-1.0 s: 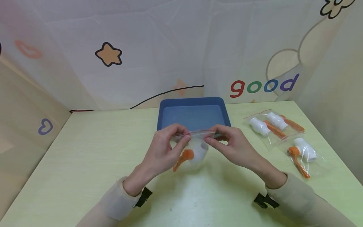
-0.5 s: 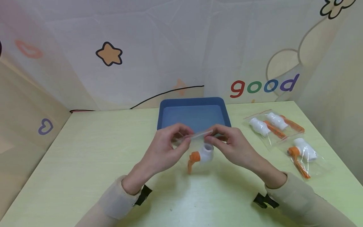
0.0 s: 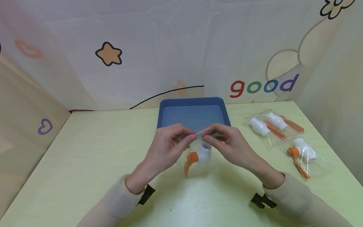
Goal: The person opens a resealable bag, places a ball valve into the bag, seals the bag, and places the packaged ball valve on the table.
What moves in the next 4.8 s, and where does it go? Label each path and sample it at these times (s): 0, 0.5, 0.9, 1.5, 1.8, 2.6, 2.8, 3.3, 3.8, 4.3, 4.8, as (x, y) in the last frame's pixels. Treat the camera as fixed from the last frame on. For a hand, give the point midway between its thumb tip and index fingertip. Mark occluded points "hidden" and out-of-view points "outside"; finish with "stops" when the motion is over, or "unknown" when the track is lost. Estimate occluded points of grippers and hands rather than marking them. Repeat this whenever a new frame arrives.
clear resealable bag with white and orange ball valve: (197, 153) (194, 147) (195, 144) (195, 144) (197, 144) (208, 151) (216, 152) (232, 153) (246, 155) (257, 155) hidden
left hand: (197, 137) (195, 133) (196, 131) (197, 131) (196, 130) (193, 133) (193, 135) (193, 140) (193, 145) (193, 148) unknown
right hand: (204, 137) (203, 136) (196, 142) (193, 142) (196, 141) (209, 146) (216, 146) (232, 148) (246, 150) (257, 152) unknown

